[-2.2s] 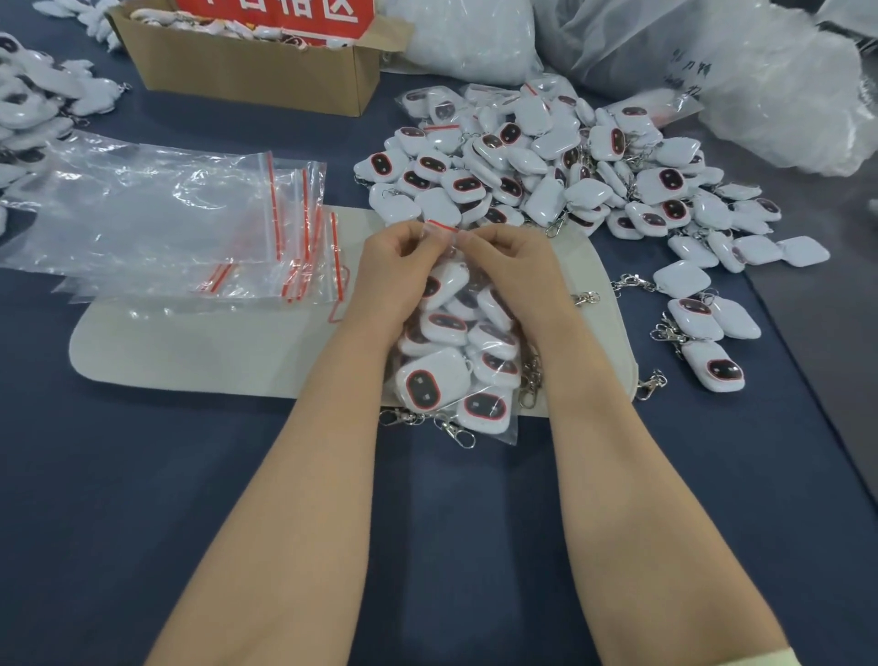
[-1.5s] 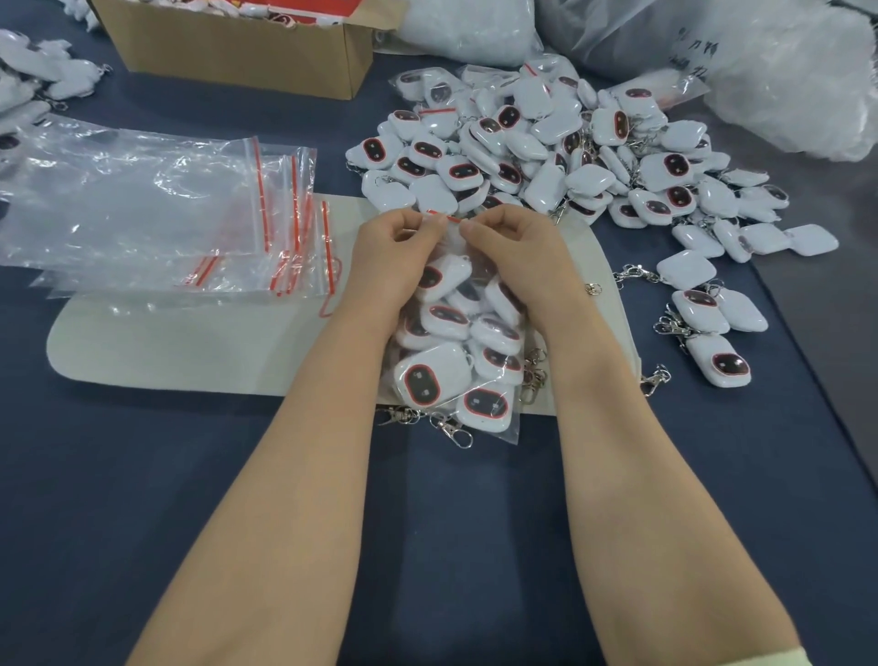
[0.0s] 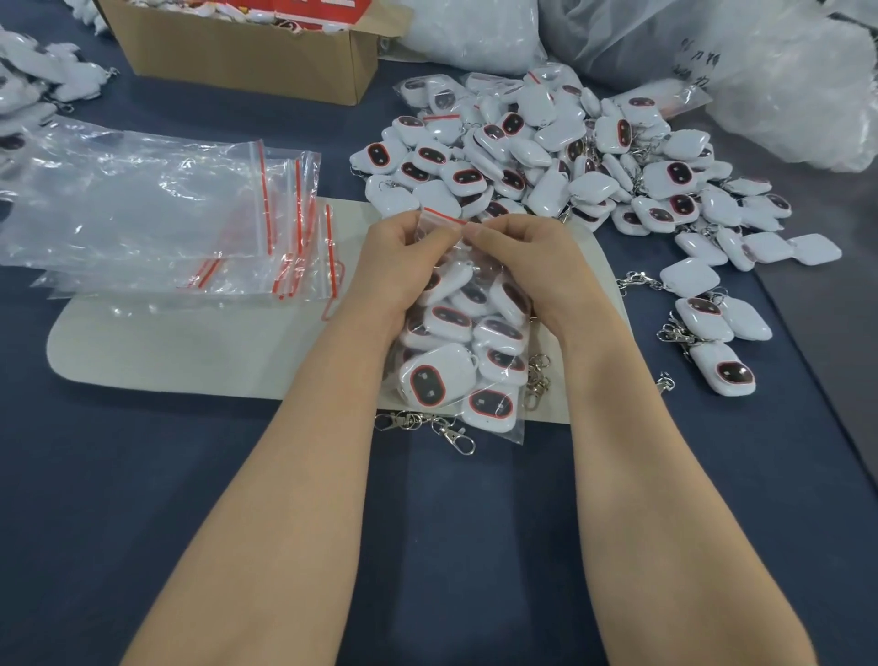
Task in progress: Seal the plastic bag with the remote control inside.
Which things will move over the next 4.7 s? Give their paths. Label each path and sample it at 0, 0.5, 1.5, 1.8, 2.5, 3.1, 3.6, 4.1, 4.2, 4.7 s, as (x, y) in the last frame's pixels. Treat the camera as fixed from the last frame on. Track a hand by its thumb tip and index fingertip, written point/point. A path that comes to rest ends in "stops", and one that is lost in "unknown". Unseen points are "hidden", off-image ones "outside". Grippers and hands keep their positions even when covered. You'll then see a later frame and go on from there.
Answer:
clear zip bag filled with white remotes: (461, 330) (463, 323) (468, 305) stops
left hand: (455, 228)/(460, 230) (453, 223)/(457, 227) (437, 196)/(426, 229) (445, 197)/(435, 229) (460, 205)/(458, 218) (456, 206)/(455, 221) (449, 204)/(450, 223) (453, 213)/(454, 224) (454, 211)/(456, 223) (442, 210)/(437, 229)
right hand: (463, 227)/(466, 242) (474, 219)/(477, 246) (482, 211)/(476, 236) (491, 211)/(483, 235) (475, 222)/(476, 233) stops

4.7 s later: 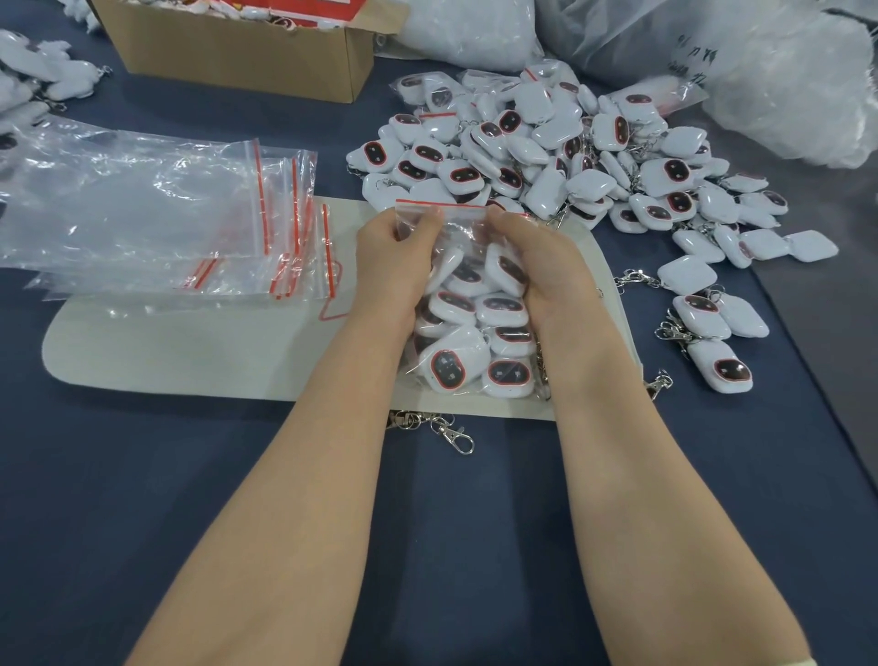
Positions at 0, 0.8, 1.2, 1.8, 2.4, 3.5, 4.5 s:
clear zip bag filled with white remotes: (469, 302) (468, 305) (469, 303) (467, 306) (467, 305) (468, 295) (458, 227)
left hand: (440, 209)/(435, 227) (455, 222)/(458, 223) (448, 216)/(449, 230) (457, 223)/(461, 226) (464, 224)/(464, 224) (451, 213)/(460, 215) (434, 187)/(383, 166)
right hand: (473, 222)/(472, 231) (469, 227)/(465, 230) (471, 233)/(468, 236) (467, 229)/(464, 233) (465, 229)/(461, 231) (452, 224)/(442, 221) (475, 209)/(444, 225)

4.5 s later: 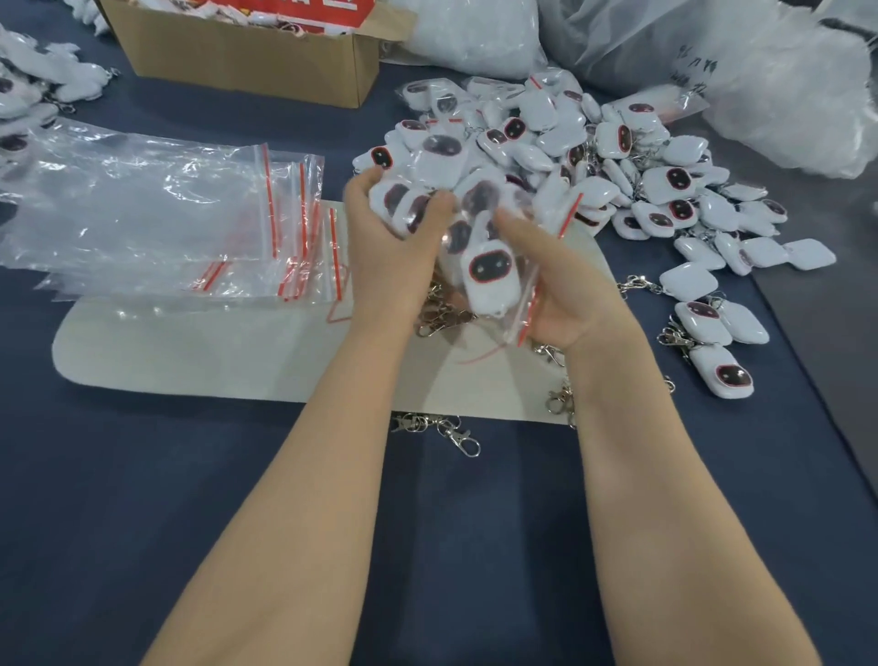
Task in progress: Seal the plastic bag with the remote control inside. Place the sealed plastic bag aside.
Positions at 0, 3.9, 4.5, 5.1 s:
clear zip bag filled with white remotes: (466, 233) (350, 147) stops
clear zip bag with red strip: (167, 203) (361, 246) stops
left hand: (444, 194)/(393, 173) (473, 253)/(463, 272) (479, 254)/(466, 266) (456, 230)/(452, 249)
right hand: (484, 216)/(453, 231) (482, 226)/(483, 251) (470, 227)/(471, 246) (465, 232)/(459, 239)

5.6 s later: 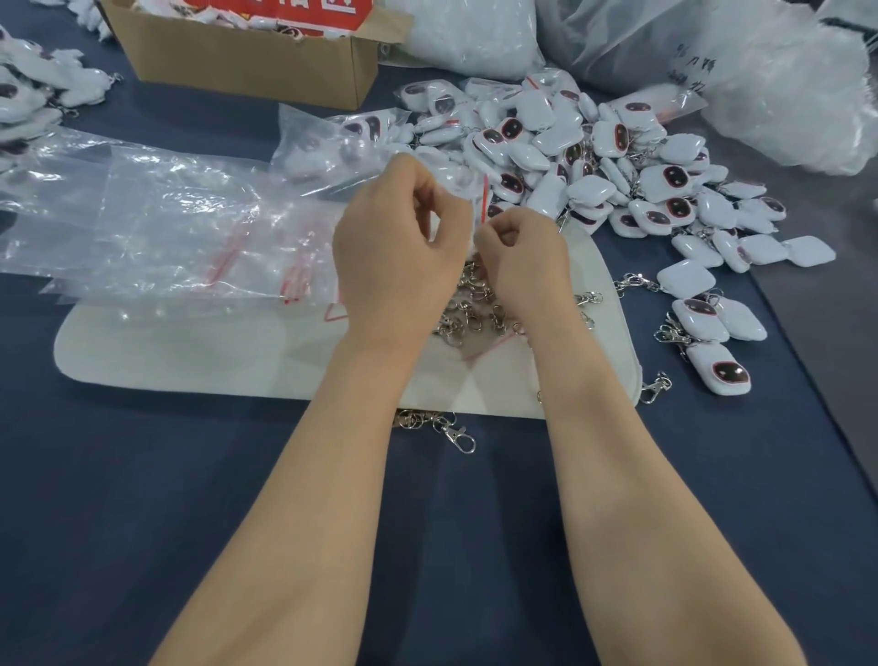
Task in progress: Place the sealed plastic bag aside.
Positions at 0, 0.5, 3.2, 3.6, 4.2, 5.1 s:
clear zip bag with red strip: (364, 192) (352, 214) hidden (342, 165) (328, 254) (329, 259)
white keychain remote with black and red face: hidden hidden hidden hidden (473, 244) (489, 218)
left hand: (444, 193)/(434, 210) (406, 216)/(398, 174) unknown
right hand: (478, 233)/(475, 232) (441, 234)/(430, 227) unknown

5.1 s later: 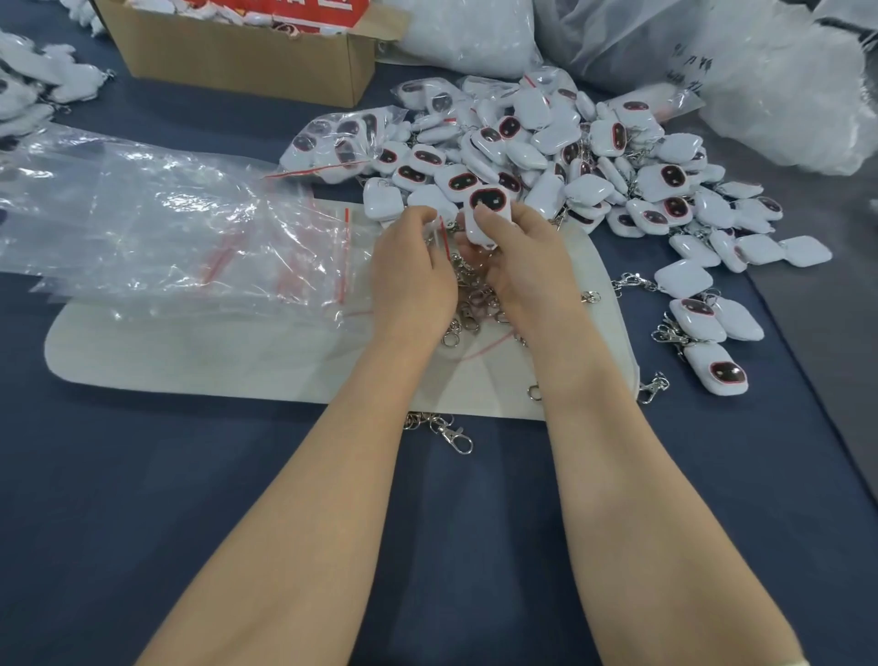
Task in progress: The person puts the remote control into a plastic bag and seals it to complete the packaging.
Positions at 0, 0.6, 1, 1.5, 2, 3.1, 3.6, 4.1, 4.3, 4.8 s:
white keychain remote with black and red face: (487, 217) (490, 216) (484, 219) (484, 224) (479, 224) (452, 208) hidden hidden hidden hidden
white keychain remote with black and red face: hidden hidden hidden hidden hidden hidden (500, 216) (500, 216) (500, 216) (490, 247)
left hand: (422, 244)/(429, 211) (426, 244)/(430, 212) (427, 244)/(431, 213) (428, 244)/(431, 215) (428, 242)/(433, 215) (415, 232)/(418, 200) (410, 222)/(419, 189) (422, 232)/(430, 207) stops
right hand: (475, 214)/(472, 211) (480, 207)/(472, 206) (488, 206)/(469, 209) (466, 214)/(467, 212) (480, 213)/(465, 215) (436, 216)/(478, 200) (451, 236)/(435, 225) (475, 252)/(480, 224) (481, 248)/(487, 228) (477, 238)/(479, 230)

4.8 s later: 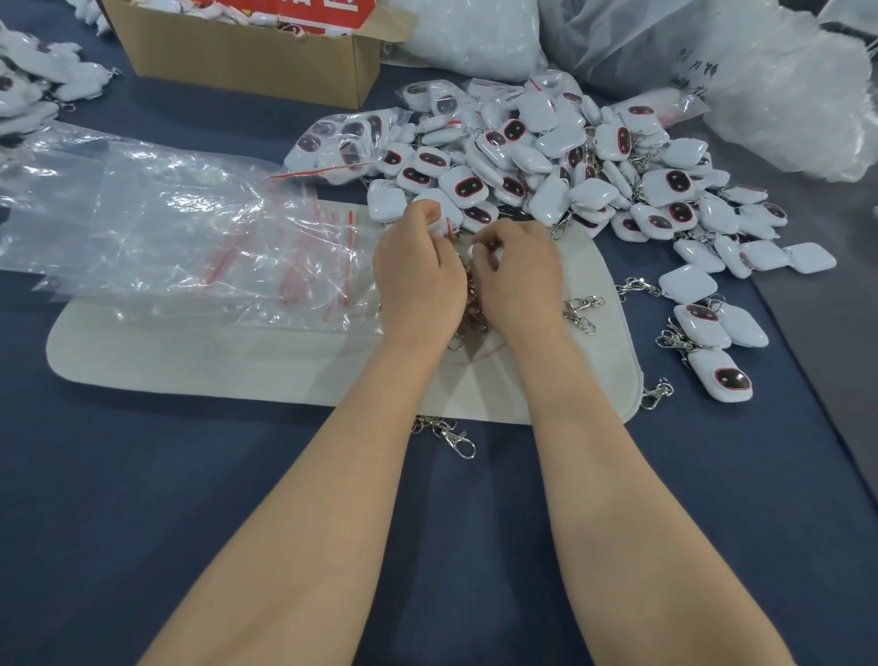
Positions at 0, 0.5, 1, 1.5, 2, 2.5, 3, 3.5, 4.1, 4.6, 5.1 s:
white keychain remote with black and red face: (494, 250) (492, 229) (484, 229) (484, 228) (482, 228) (484, 228) (482, 229) (476, 225) (479, 234) stops
right hand: (480, 241)/(482, 233) (478, 218)/(495, 205) (471, 219)/(465, 217) (464, 228)/(459, 220) (467, 223)/(461, 222) (467, 225)/(463, 225) (463, 228)/(456, 221) (467, 219)/(456, 212) (488, 224)/(457, 229) (465, 230)/(471, 210) (484, 223)/(469, 211)

